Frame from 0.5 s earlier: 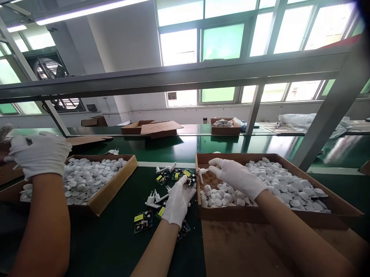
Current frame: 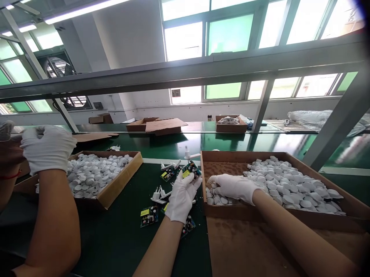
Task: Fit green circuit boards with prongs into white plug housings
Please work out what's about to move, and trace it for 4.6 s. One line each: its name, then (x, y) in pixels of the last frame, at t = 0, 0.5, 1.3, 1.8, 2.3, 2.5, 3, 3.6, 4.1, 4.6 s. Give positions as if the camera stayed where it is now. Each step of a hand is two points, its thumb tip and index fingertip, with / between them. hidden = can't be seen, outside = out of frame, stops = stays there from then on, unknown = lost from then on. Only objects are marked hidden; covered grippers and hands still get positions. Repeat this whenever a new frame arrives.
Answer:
green circuit board with white prong plug: (192, 171) (192, 173) (191, 174) (194, 176) (195, 177) stops
right hand: (215, 191)/(210, 188) (220, 190)/(209, 186) (216, 184)/(210, 182) (217, 188)/(207, 183) (218, 192)/(205, 187) (219, 192)/(209, 192) (214, 187)/(209, 186) (211, 181)/(208, 175) (212, 177)/(208, 174) (210, 170)/(207, 169)

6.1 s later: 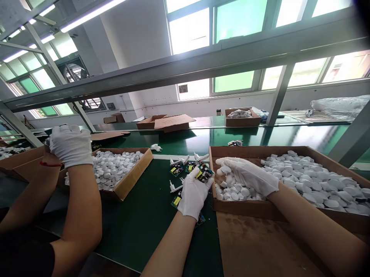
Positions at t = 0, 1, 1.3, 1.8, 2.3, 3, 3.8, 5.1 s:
small white plastic cap: (221, 171) (220, 169) (222, 171) (223, 171) (223, 164) (221, 162) (208, 172) (204, 169)
left hand: (198, 169)/(198, 166) (209, 174)/(201, 163) (209, 174)/(200, 163) (208, 174)/(200, 163) (210, 175)/(201, 163) (211, 175)/(203, 163) (216, 178)/(212, 162) (200, 163)/(204, 162)
right hand: (223, 164)/(216, 163) (225, 161)/(222, 160) (225, 162)/(221, 159) (223, 164)/(220, 160) (226, 161)/(219, 154) (220, 164)/(216, 160) (213, 173)/(208, 170) (210, 177)/(208, 158)

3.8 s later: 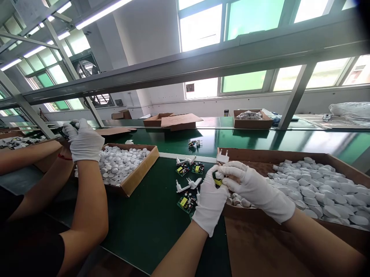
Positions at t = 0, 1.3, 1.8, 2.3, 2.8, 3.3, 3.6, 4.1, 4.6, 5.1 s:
green circuit board with white prong plug: (219, 178) (219, 172) (220, 177) (220, 177) (220, 178) (225, 174) (223, 176) (226, 174) (227, 176) (224, 174)
left hand: (227, 181)/(223, 164) (211, 165)/(215, 164) (222, 171)/(217, 164) (215, 166)/(215, 167) (216, 168)/(218, 169) (215, 164)/(221, 162) (221, 170)/(219, 161) (221, 170)/(219, 161) (225, 175)/(221, 164) (216, 169)/(218, 165)
right hand: (224, 176)/(219, 173) (220, 179)/(219, 159) (220, 185)/(217, 164) (219, 183)/(217, 163) (219, 183)/(216, 165) (222, 180)/(222, 160) (218, 186)/(217, 160) (220, 183)/(217, 162) (222, 184)/(218, 163) (220, 182)/(220, 160)

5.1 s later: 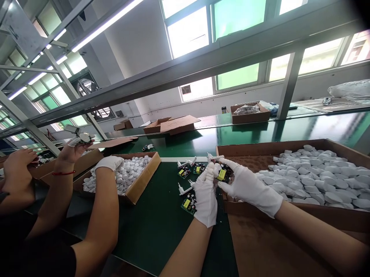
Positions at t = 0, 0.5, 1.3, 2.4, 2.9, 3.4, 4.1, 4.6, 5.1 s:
green circuit board with white prong plug: (223, 172) (218, 172) (223, 174) (230, 168) (193, 141) (173, 154) stops
green circuit board with white prong plug: (198, 168) (198, 168) (198, 168) (198, 168) (198, 168) (198, 168) (197, 163) (204, 170) (208, 173)
left hand: (212, 168)/(214, 164) (216, 170)/(215, 165) (206, 166)/(214, 170) (206, 164)/(212, 158) (209, 167)/(217, 170) (213, 170)/(216, 175) (188, 165)/(197, 163) (203, 170)/(199, 165) (196, 166)/(201, 162)
right hand: (219, 180)/(217, 158) (219, 181)/(217, 160) (218, 181)/(215, 160) (220, 177)/(219, 156) (210, 141)/(213, 132) (201, 167)/(203, 165) (196, 170)/(189, 157) (236, 188)/(231, 186) (215, 168)/(212, 152)

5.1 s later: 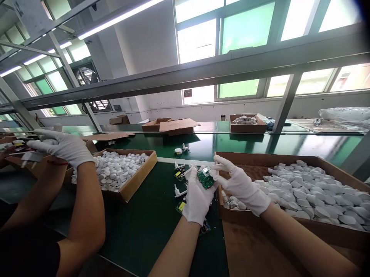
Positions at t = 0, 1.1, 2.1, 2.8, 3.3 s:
green circuit board with white prong plug: (206, 178) (209, 181) (211, 180) (212, 182) (213, 184)
flat white plastic cover: (214, 174) (211, 176) (212, 180) (215, 183) (213, 184)
left hand: (196, 169)/(202, 166) (204, 169)/(210, 166) (217, 177)/(210, 168) (217, 173)/(215, 168) (204, 170)/(209, 168)
right hand: (215, 173)/(213, 157) (212, 176)/(209, 163) (211, 187)/(207, 171) (216, 175)/(208, 172) (212, 180)/(206, 171)

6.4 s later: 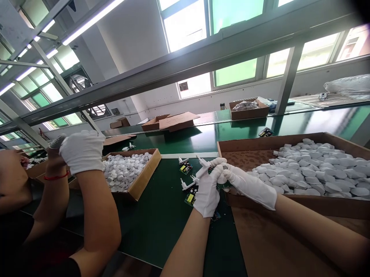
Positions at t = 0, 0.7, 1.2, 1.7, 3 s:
left hand: (223, 164)/(224, 158) (220, 172)/(215, 163) (215, 168)/(213, 162) (212, 161)/(219, 160) (223, 163)/(224, 157)
right hand: (220, 170)/(216, 178) (217, 184)/(222, 188) (215, 180)/(219, 188) (219, 164)/(217, 178) (221, 161)/(219, 171)

